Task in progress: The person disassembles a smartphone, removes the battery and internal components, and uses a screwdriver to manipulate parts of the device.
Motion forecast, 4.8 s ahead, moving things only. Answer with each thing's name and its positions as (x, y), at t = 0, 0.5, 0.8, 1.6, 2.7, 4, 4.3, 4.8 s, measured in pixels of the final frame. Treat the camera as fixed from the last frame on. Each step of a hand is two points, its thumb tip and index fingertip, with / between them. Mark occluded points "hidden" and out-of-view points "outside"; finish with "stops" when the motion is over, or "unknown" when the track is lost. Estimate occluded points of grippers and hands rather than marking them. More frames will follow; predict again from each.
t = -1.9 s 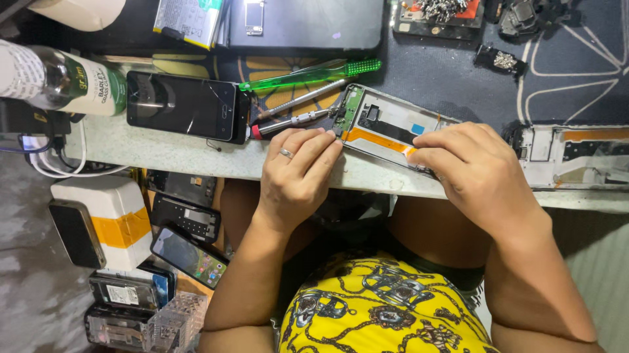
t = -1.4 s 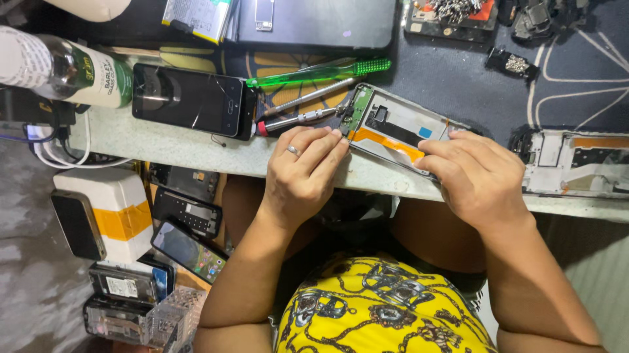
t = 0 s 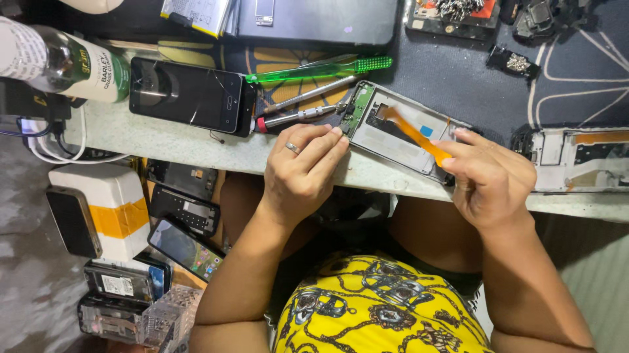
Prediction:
orange flex ribbon cable: (417, 135) (397, 145) (389, 162) (386, 165) hidden hidden hidden hidden
silver metal craft knife: (310, 94) (310, 94) (310, 94) (310, 94) (310, 94) (278, 122) (281, 156) (285, 184)
opened gray smartphone chassis: (408, 133) (408, 132) (408, 132) (408, 132) (408, 132) (396, 137) stops
left hand: (337, 151)/(344, 137) (360, 154)/(345, 132) (350, 158)/(345, 154) (347, 157)/(336, 154) (286, 128)/(281, 120) (283, 135)/(283, 113) (307, 151)/(298, 139) (321, 154)/(310, 145)
right hand: (451, 155)/(460, 156) (425, 167)/(433, 169) (419, 180)/(420, 181) (373, 179)/(375, 150) (386, 111)/(382, 108) (379, 115)/(382, 108) (378, 112)/(381, 106) (383, 120)/(380, 109)

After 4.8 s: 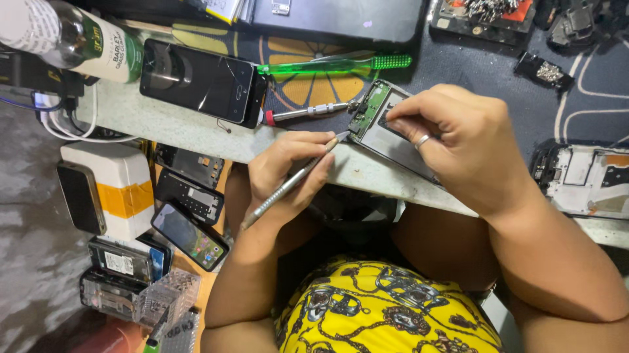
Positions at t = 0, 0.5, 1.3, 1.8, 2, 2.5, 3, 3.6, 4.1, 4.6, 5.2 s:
silver metal craft knife: (292, 182) (296, 181) (306, 167) (304, 186) (312, 198) (312, 200) (308, 201) (311, 198) (307, 199) (292, 186) (304, 185)
opened gray smartphone chassis: (411, 140) (413, 137) (411, 134) (414, 136) (414, 134) (422, 132) (426, 134) (419, 143) (423, 143) (422, 140) (430, 135)
left hand: (331, 154)/(320, 145) (334, 153)/(323, 145) (343, 146)/(334, 141) (341, 157)/(334, 153) (343, 163)/(336, 160) (347, 166)/(339, 164) (343, 166)/(334, 168) (342, 166)/(332, 168) (343, 166)/(331, 171) (332, 155)/(324, 147) (338, 154)/(330, 148)
right hand: (399, 124)/(396, 112) (419, 108)/(420, 106) (416, 108)/(416, 106) (417, 109)/(421, 107) (417, 108)/(419, 106) (376, 146)/(367, 126) (379, 149)/(373, 145) (412, 114)/(401, 107) (419, 108)/(426, 103) (423, 101)/(425, 98) (353, 131)/(362, 116)

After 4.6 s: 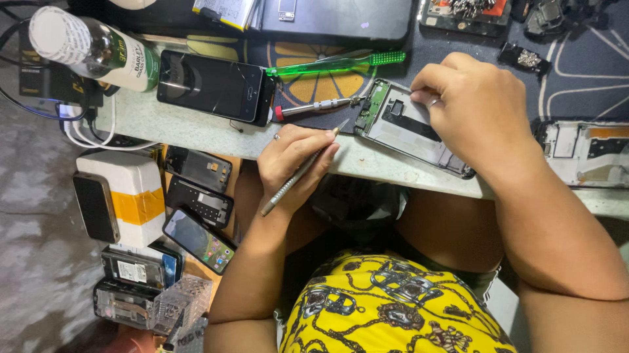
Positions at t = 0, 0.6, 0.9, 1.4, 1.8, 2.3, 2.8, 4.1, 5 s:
small green circuit board: (372, 105) (372, 105) (372, 105) (372, 105) (372, 105) (371, 108) (370, 111) (464, 14) (468, 30)
silver metal craft knife: (301, 172) (311, 171) (311, 171) (310, 169) (300, 168) (340, 74) (335, 78) hidden hidden
opened gray smartphone chassis: (418, 129) (424, 123) (425, 122) (425, 124) (432, 132) stops
left hand: (336, 143)/(329, 134) (341, 142)/(335, 136) (341, 141)/(334, 134) (340, 140)/(334, 133) (336, 144)/(326, 132) (333, 94)/(322, 82) (371, 123)/(363, 90) (436, 23)/outside (431, 16)/(425, 2)
right hand: (416, 92)/(418, 89) (354, 122)/(362, 107) (348, 112)/(361, 110) (351, 113)/(357, 107) (374, 82)/(378, 75) (385, 123)/(359, 106) (385, 116)/(372, 99) (486, 16)/(485, 2) (479, 36)/(470, 13)

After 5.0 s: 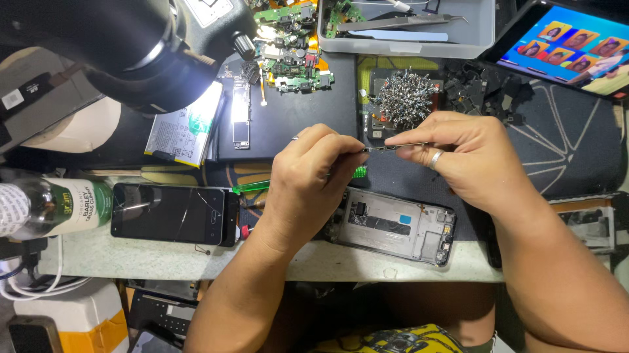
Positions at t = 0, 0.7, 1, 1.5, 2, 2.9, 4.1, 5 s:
orange flex ribbon cable: hidden hidden hidden (458, 199) (458, 197) (455, 198) (411, 140) (410, 167)
small green circuit board: (395, 147) (393, 150) (395, 144) (395, 144) (397, 143) (395, 149) (376, 129) (375, 130)
left hand: (362, 154)/(355, 147) (368, 155)/(359, 151) (361, 152)/(357, 149) (357, 151)/(352, 152) (358, 153)/(357, 151) (367, 167)/(365, 153) (360, 154)/(362, 146) (362, 157)/(363, 153)
right hand: (404, 155)/(393, 139) (404, 158)/(393, 144) (404, 156)/(394, 149) (407, 152)/(402, 161) (411, 149)/(404, 152) (406, 154)/(397, 150) (414, 152)/(397, 119) (407, 150)/(412, 140)

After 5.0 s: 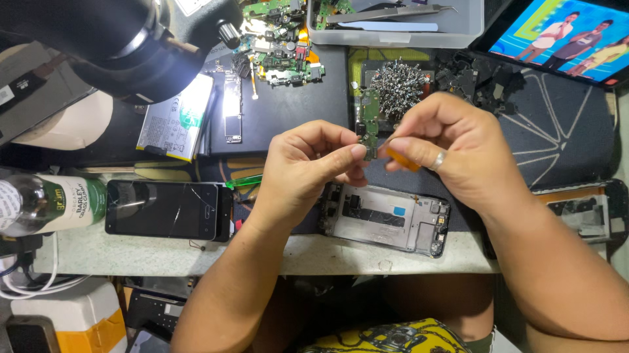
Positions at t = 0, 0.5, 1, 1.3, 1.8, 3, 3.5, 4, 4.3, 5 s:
orange flex ribbon cable: (403, 159) (385, 170) (368, 181) (403, 191) hidden (394, 228) (372, 171) (410, 182) (434, 189) (437, 189)
small green circuit board: (369, 123) (367, 124) (352, 125) (364, 130) (322, 112) (337, 190) (360, 141) (366, 131) (371, 131) (387, 138)
left hand: (356, 149)/(357, 146) (355, 149)/(356, 145) (359, 154)/(353, 150) (364, 157)/(362, 153) (321, 125)/(315, 127) (320, 210)/(314, 207) (351, 161)/(340, 159) (352, 151)/(348, 145) (358, 151)/(355, 144) (365, 157)/(367, 148)
right hand: (400, 142)/(404, 132) (404, 147)/(398, 135) (398, 157)/(389, 136) (382, 159)/(385, 139) (372, 220)/(361, 212) (369, 217)/(363, 211) (383, 176)/(373, 166) (384, 166)/(382, 158) (392, 164)/(388, 151) (391, 165)/(400, 119)

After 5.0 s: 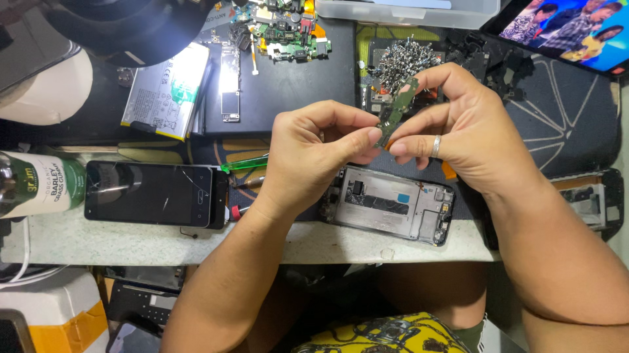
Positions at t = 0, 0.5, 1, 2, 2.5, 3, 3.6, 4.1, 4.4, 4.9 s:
small green circuit board: (396, 113) (401, 114) (401, 114) (402, 116) (400, 115) (403, 118) (406, 119) (405, 119) (401, 120) (407, 120)
left hand: (373, 133)/(374, 123) (377, 138)/(378, 127) (377, 138)/(376, 126) (379, 143)/(378, 131) (377, 140)/(377, 130) (378, 144)/(378, 134) stops
right hand: (398, 143)/(409, 93) (398, 145)/(408, 96) (399, 145)/(407, 95) (398, 148)/(404, 93) (397, 150)/(404, 97) (396, 151)/(403, 97) (397, 156)/(401, 99) (398, 156)/(404, 98) (397, 155)/(405, 99) (398, 151)/(401, 108)

